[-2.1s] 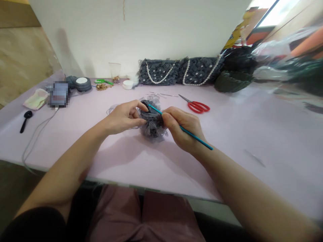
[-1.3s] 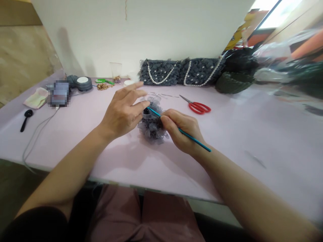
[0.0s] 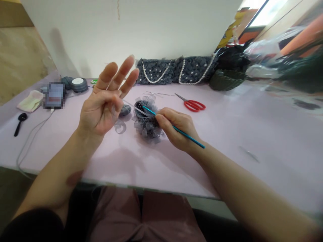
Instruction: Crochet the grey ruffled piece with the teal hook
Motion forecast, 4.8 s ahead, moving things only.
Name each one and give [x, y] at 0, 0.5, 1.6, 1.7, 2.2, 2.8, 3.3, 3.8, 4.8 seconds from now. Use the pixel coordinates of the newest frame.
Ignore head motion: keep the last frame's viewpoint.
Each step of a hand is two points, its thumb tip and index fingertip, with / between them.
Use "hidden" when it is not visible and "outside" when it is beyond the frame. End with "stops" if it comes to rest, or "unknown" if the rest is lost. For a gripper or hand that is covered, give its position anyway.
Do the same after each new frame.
teal crochet hook: [174, 127] [173, 126] [176, 127] [176, 128] [174, 130] [175, 130] [171, 139] [180, 137] [155, 145]
grey ruffled crochet piece: [148, 120] [148, 121] [147, 123] [146, 124] [144, 127] [151, 134] [150, 142] [144, 131] [130, 113]
left hand: [119, 90]/[127, 69] [137, 108]/[144, 104] [144, 104]/[140, 81] [147, 106]/[140, 81] [144, 105]/[140, 81] [153, 104]/[153, 99] [153, 138]/[160, 115] [143, 127]/[151, 110] [135, 120]/[142, 104]
right hand: [156, 115]/[162, 127] [156, 115]/[161, 126] [160, 113]/[161, 128] [159, 113]/[161, 128] [157, 115]/[157, 129] [159, 116]/[159, 127] [156, 127]/[151, 136] [156, 127]/[157, 139] [143, 128]/[143, 135]

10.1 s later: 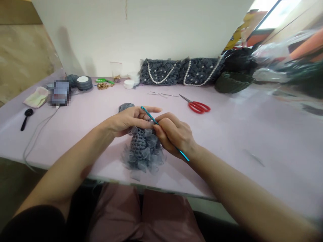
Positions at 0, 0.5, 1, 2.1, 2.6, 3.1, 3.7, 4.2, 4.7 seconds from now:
teal crochet hook: [165, 134] [170, 137] [177, 133] [176, 127] [181, 124] [187, 124] [190, 126] [168, 130] [181, 130]
grey ruffled crochet piece: [142, 146] [131, 140] [124, 137] [157, 143] [162, 139] [161, 135] [149, 128] [152, 124] [148, 133]
left hand: [154, 127]/[161, 113] [142, 125]/[151, 113] [135, 127]/[146, 118] unknown
right hand: [155, 126]/[156, 132] [156, 129]/[157, 134] [160, 125]/[155, 135] [158, 115]/[164, 132] [165, 115]/[168, 130] [171, 114]/[170, 128] [165, 115]/[163, 128] [158, 119]/[158, 126] [162, 121]/[157, 126]

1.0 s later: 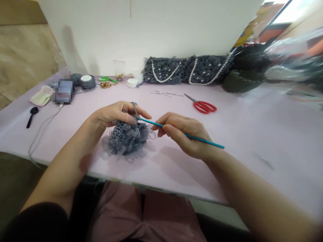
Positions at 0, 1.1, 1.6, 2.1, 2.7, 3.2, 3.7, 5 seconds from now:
teal crochet hook: [181, 133] [180, 128] [186, 124] [192, 124] [195, 126] [172, 131] [186, 130] [168, 129]
grey ruffled crochet piece: [127, 136] [161, 143] [165, 140] [165, 135] [152, 128] [155, 124] [151, 133] [155, 140]
right hand: [163, 125]/[158, 135] [162, 115]/[168, 132] [169, 115]/[172, 130] [176, 113]/[174, 128] [169, 115]/[166, 128] [162, 119]/[161, 126] [166, 120]/[160, 126] [161, 119]/[165, 128]

